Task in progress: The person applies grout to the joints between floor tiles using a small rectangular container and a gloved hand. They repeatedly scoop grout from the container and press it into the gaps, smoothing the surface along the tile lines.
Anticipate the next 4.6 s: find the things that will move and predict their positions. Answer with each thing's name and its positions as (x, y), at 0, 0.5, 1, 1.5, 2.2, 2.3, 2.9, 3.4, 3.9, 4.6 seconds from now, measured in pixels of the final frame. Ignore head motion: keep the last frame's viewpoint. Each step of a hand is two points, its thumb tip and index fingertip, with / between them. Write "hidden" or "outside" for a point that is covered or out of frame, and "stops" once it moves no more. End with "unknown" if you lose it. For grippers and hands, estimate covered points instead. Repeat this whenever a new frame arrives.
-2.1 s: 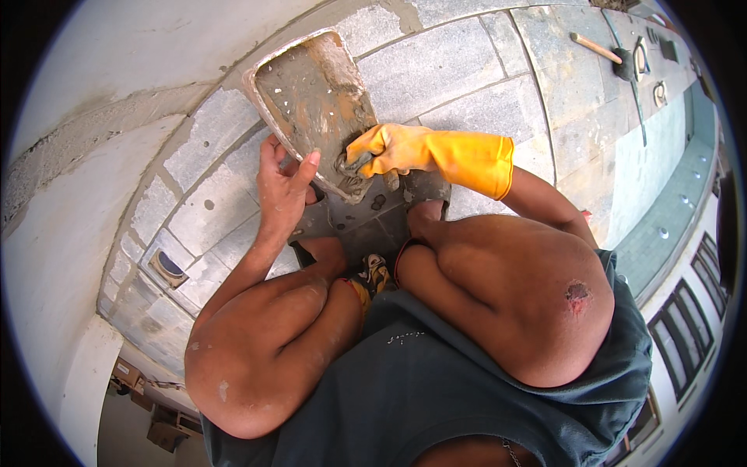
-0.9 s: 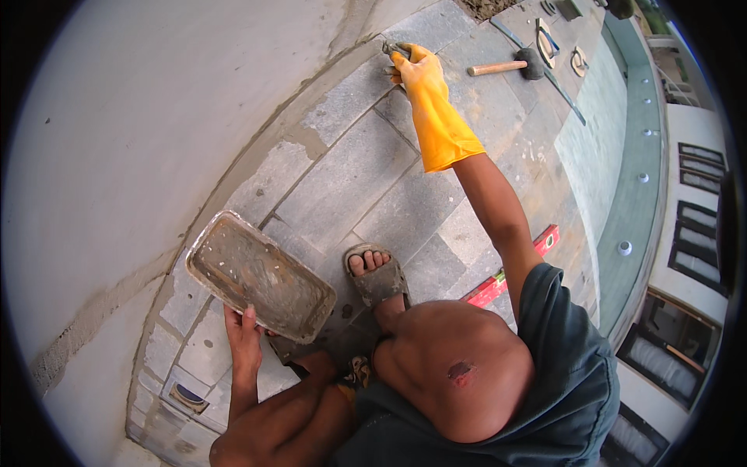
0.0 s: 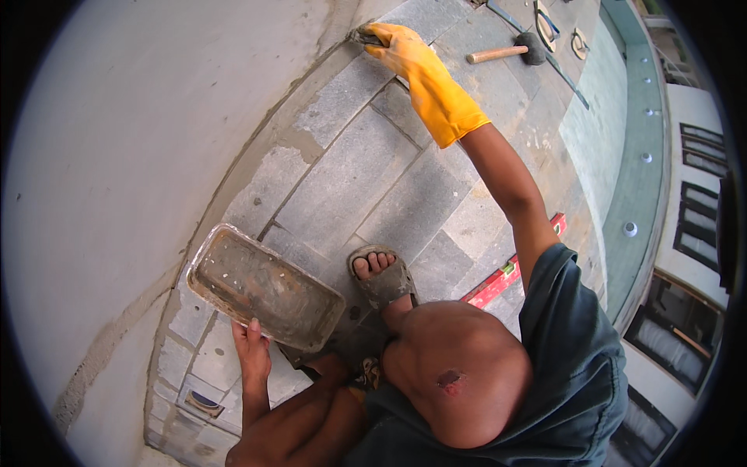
small grout-covered scraper: (362, 36) (360, 33) (380, 32) (363, 38) (377, 26) (372, 30) (389, 19) (382, 25) (392, 25) (393, 33)
right hand: (369, 50)/(363, 30) (365, 49)/(359, 35) (384, 43)/(382, 25) (372, 49)/(360, 33) (387, 37)/(378, 24) (382, 45)/(371, 33) (391, 25)/(393, 17) (391, 36)/(376, 24) (392, 21)/(389, 17) (398, 36)/(405, 35)

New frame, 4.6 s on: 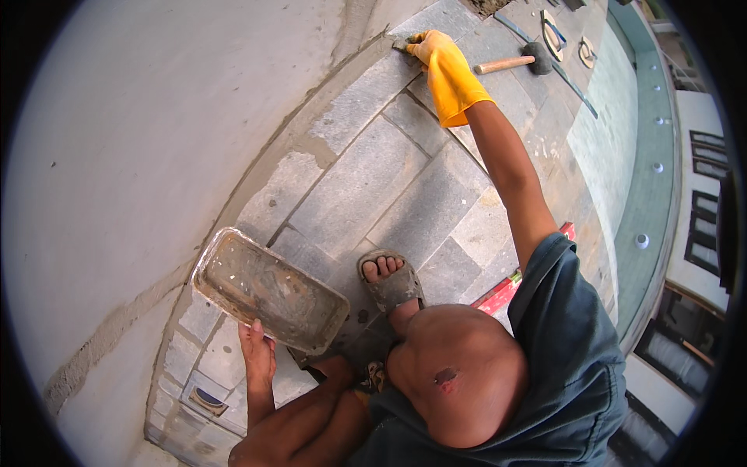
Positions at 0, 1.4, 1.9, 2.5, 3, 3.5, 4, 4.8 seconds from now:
rectangular plastic grout container: (270, 292) (278, 265) (300, 271) (287, 287) (285, 284) (282, 284) stops
small grout-covered scraper: (403, 44) (322, 272) (347, 312) (349, 180) (395, 35) (388, 41) (392, 44) (423, 59)
left hand: (253, 319)/(250, 307) (295, 298)/(263, 278) (305, 302)/(279, 282) (278, 311)/(267, 296) (272, 311)/(263, 296) (267, 311)/(259, 296) stops
right hand: (408, 47)/(414, 46) (355, 285)/(338, 274) (365, 308)/(354, 303) (375, 183)/(356, 178) (398, 44)/(404, 31) (403, 50)/(389, 37) (410, 50)/(394, 39) (440, 61)/(422, 51)

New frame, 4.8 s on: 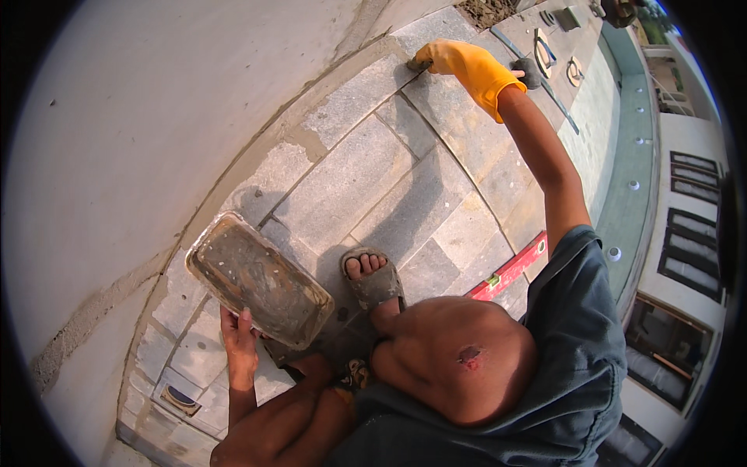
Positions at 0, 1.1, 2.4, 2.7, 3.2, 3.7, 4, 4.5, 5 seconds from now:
rectangular plastic grout container: (259, 280) (258, 284) (258, 283) (258, 282) (259, 282) (262, 278) (260, 262) (256, 254) (300, 264)
small grout-covered scraper: (417, 64) (381, 42) (426, 59) (412, 54) (426, 63) (404, 97) (339, 171) (301, 256) (338, 293)
left hand: (243, 309)/(233, 291) (243, 310)/(236, 297) (243, 310)/(233, 293) (243, 310)/(235, 295) (243, 309)/(233, 293) (244, 307)/(238, 288) (249, 294)/(239, 274) (269, 292)/(238, 271) (303, 294)/(269, 270)
right hand: (432, 68)/(416, 57) (399, 43)/(380, 34) (438, 66)/(425, 53) (425, 61)/(410, 47) (436, 72)/(425, 56) (415, 106)/(405, 89) (367, 183)/(349, 156) (327, 266)/(311, 250) (373, 299)/(363, 290)

